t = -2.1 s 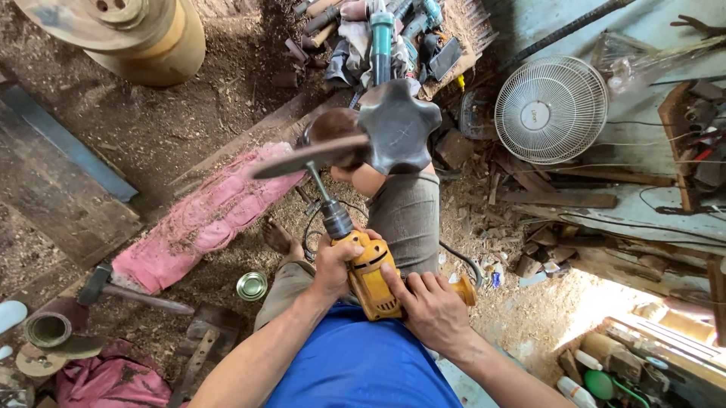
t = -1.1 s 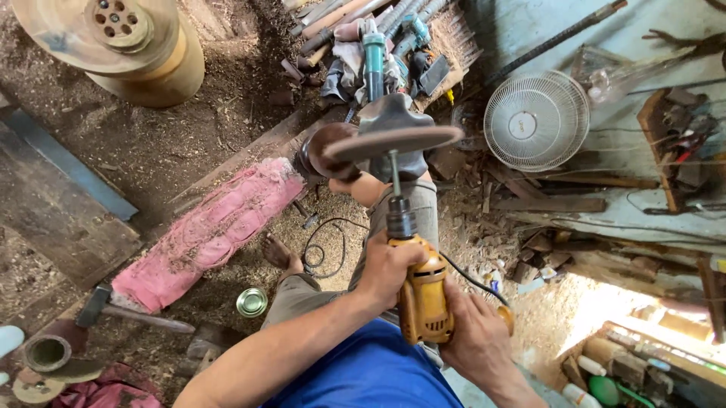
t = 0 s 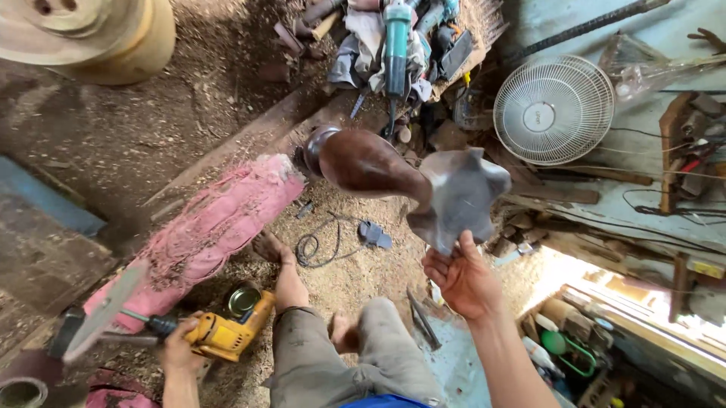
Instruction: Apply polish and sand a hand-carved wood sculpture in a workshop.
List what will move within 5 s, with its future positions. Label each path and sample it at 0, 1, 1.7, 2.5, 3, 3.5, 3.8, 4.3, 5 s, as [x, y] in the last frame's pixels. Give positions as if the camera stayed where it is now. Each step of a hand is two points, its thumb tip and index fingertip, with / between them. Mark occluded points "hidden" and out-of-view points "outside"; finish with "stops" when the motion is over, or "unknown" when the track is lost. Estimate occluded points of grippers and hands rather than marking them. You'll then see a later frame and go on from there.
yellow electric drill with sanding disc: [210, 334] [146, 296] [161, 286] stops
dark carved wooden vase: [403, 179] [397, 179] [405, 176] hidden hidden [392, 136] [446, 185] stops
folded reddish sandpaper: [288, 39] [288, 39] [288, 39] [289, 30] [290, 25] [352, 97] [487, 82] [604, 135] [464, 205]
left hand: [194, 314]/[198, 306] [136, 273]/[103, 288] [244, 212]/[224, 201] unknown
right hand: [469, 234]/[440, 240] [483, 245]/[453, 249] [455, 240]/[431, 235] [341, 99]/[341, 96] [289, 37]/[285, 16] [354, 101]/[343, 104] [505, 109]/[471, 94] [608, 155]/[618, 114] [477, 197]/[461, 180]

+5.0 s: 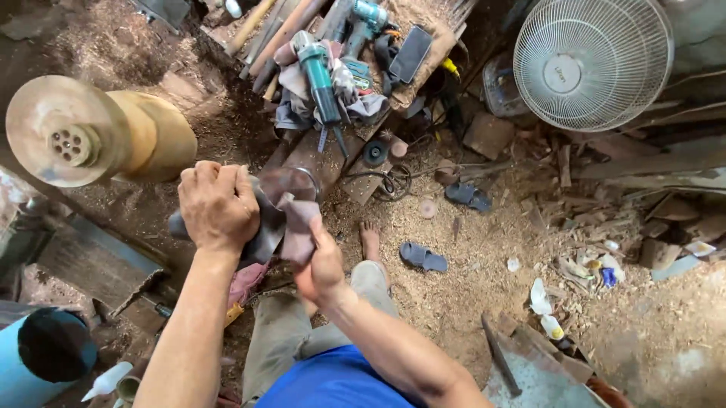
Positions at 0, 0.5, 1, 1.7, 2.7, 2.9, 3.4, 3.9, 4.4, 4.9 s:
dark carved wooden vase: [263, 210] [260, 218] [263, 220] [265, 206] [266, 197] [265, 196] [262, 203] [247, 198] [248, 191] [258, 189]
folded reddish sandpaper: [299, 229] [295, 215] [292, 243] [295, 207] [288, 192] [283, 219] [295, 195] [258, 194] [249, 155] [302, 184]
left hand: [245, 169]/[239, 173] [236, 165]/[226, 175] [240, 163]/[230, 171] [238, 168]/[231, 179] [219, 173]/[219, 164] [218, 175]/[220, 168] [224, 179]/[193, 166] [231, 168]/[208, 157] [223, 165]/[211, 157] [244, 179]/[234, 151]
right hand: [316, 218]/[292, 205] [311, 206]/[289, 186] [302, 234]/[290, 210] [309, 215]/[289, 201] [297, 216]/[283, 208] [291, 238]/[278, 218] [305, 183]/[281, 178] [263, 213]/[247, 189] [266, 189]/[251, 172] [315, 197]/[294, 190]

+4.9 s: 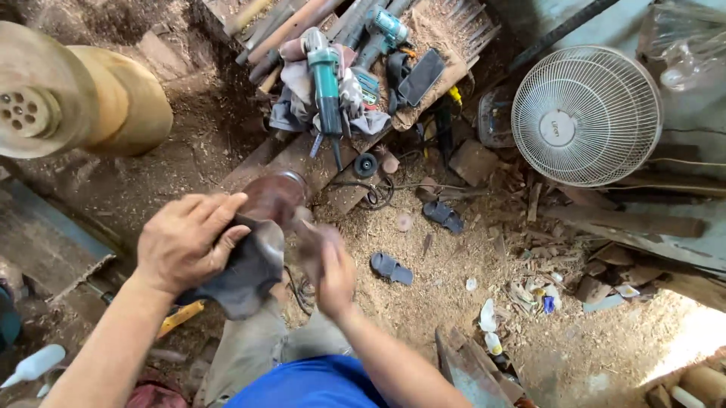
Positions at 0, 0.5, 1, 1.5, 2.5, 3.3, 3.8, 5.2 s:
dark carved wooden vase: [259, 232] [261, 231] [260, 230] [262, 225] [248, 213] [256, 218] [263, 221] [233, 247]
folded reddish sandpaper: [307, 236] [295, 231] [294, 237] [290, 219] [248, 216] [300, 243] [291, 213] [270, 271]
left hand: [250, 229]/[243, 198] [254, 230]/[220, 204] [252, 228]/[219, 203] [258, 233]/[223, 201] [226, 223]/[213, 193] [230, 211]/[217, 194] [230, 213]/[218, 199] [218, 232]/[192, 218]
right hand: [317, 248]/[295, 233] [299, 251]/[285, 226] [295, 239]/[280, 219] [307, 215]/[273, 208] [253, 255]/[240, 231] [307, 240]/[284, 220] [309, 214]/[283, 203] [253, 293]/[240, 274]

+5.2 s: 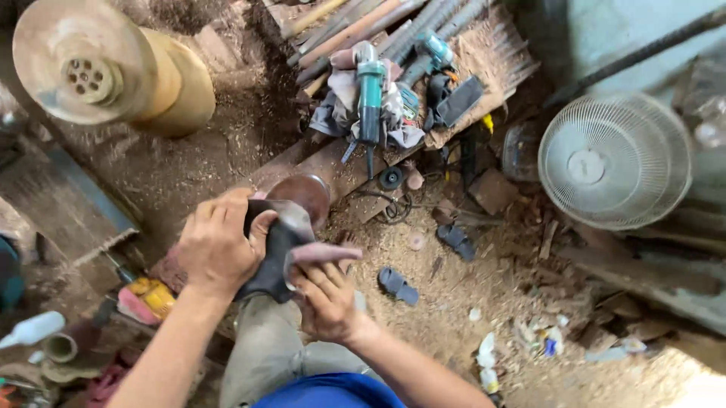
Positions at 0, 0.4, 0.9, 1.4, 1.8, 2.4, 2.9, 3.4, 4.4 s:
dark carved wooden vase: [284, 227] [286, 222] [296, 222] [297, 229] [300, 228] [305, 226] [304, 223] [295, 226] [298, 232]
folded reddish sandpaper: [318, 256] [320, 238] [329, 240] [325, 216] [330, 228] [337, 264] [320, 205] [324, 221] [372, 237]
left hand: [273, 210]/[251, 193] [264, 205]/[251, 191] [286, 218]/[276, 189] [303, 228]/[269, 193] [303, 224]/[268, 195] [298, 216]/[265, 190] [280, 210]/[263, 194] [278, 205]/[265, 187] [281, 199]/[248, 169]
right hand: [296, 275]/[290, 254] [300, 268]/[292, 247] [346, 235]/[322, 221] [338, 220]/[312, 213] [345, 228]/[319, 214] [348, 267]/[337, 236] [334, 219]/[313, 202] [326, 243]/[316, 216] [372, 268]/[366, 247]

